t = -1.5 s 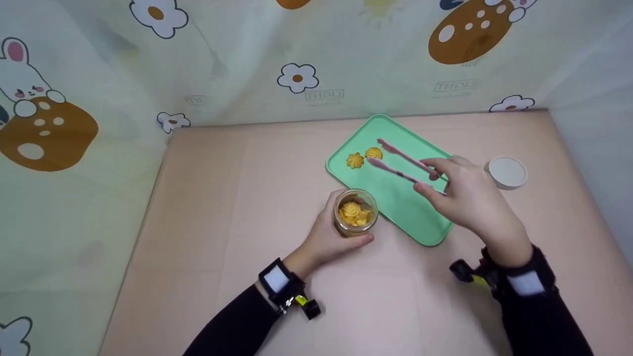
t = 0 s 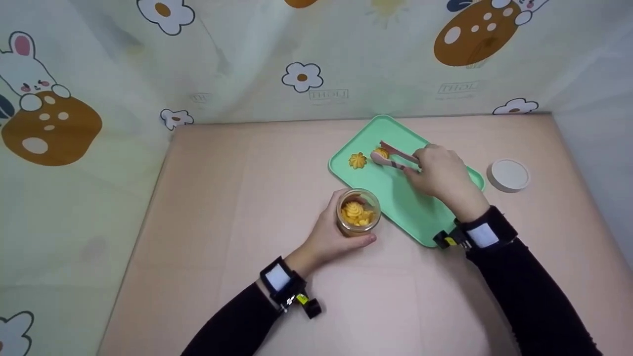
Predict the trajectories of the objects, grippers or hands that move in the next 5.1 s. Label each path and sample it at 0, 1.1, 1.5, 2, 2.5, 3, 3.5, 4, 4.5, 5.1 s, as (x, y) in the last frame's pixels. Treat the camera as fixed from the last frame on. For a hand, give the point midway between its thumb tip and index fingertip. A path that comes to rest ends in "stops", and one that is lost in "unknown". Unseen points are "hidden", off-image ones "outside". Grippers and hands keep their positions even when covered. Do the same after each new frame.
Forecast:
pink-tipped tongs: (409, 163) (427, 164) (432, 172) (414, 210) (410, 210) (401, 159) (387, 170) stops
yellow swirl cookie: (380, 154) (396, 152) (383, 158) (359, 203) (353, 210) stops
right hand: (408, 172) (425, 173) (430, 181) (406, 217) (400, 215) (396, 163) (382, 171) (381, 174) stops

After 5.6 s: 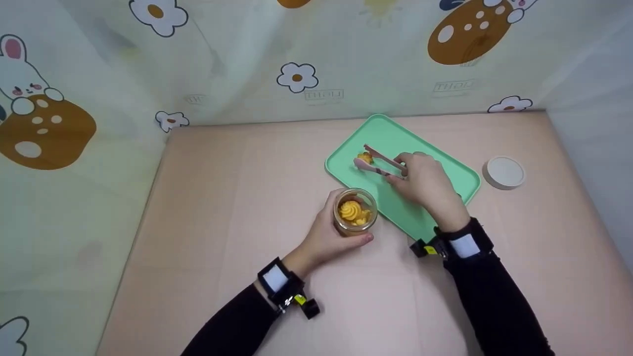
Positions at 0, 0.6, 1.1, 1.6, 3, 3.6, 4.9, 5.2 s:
pink-tipped tongs: (393, 169) (400, 167) (410, 166) (414, 202) (411, 167) (409, 166) (416, 177) (416, 177)
yellow swirl cookie: (365, 158) (363, 158) (359, 155) (357, 196) (364, 215) stops
right hand: (388, 173) (395, 170) (406, 171) (408, 208) (406, 172) (403, 166) (491, 159) (495, 167)

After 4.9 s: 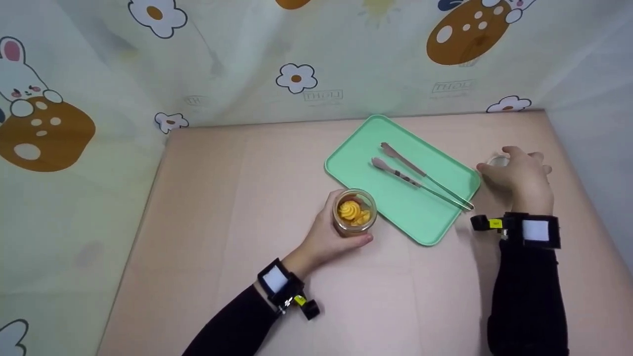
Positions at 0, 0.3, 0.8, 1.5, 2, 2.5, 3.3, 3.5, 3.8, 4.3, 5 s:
white round jar lid: (500, 166) (500, 167) (488, 142) (359, 201) (352, 210) (353, 209) (352, 210) (351, 209) (351, 210) (351, 212) (352, 216)
right hand: (490, 159) (494, 167) (479, 137) (348, 207) (337, 221) (346, 217) (341, 215) (339, 213) (338, 215) (340, 216) (342, 224)

